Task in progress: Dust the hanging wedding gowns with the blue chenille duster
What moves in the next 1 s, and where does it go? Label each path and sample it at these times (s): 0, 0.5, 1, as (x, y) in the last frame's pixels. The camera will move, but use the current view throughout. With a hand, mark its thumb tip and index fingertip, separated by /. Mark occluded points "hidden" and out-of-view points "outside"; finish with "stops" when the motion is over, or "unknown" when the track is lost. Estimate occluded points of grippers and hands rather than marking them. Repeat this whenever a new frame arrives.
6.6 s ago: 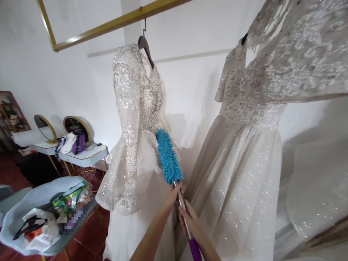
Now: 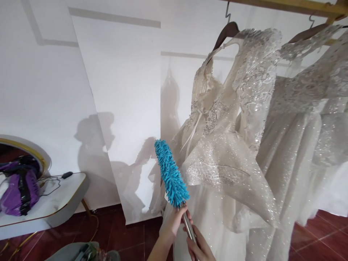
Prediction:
blue chenille duster: (176, 188) (182, 198) (173, 194)
left hand: (188, 205)/(188, 208) (192, 210)/(192, 217) (183, 202)/(183, 208)
right hand: (188, 235)/(184, 225) (191, 237)/(188, 232) (184, 232)/(180, 227)

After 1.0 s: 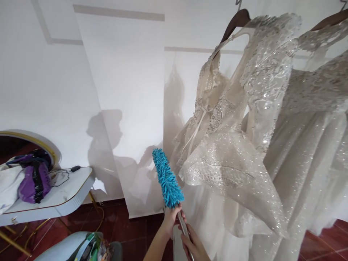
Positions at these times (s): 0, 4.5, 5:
blue chenille duster: (172, 193) (215, 229) (221, 245)
left hand: (182, 202)/(182, 207) (249, 259)/outside outside

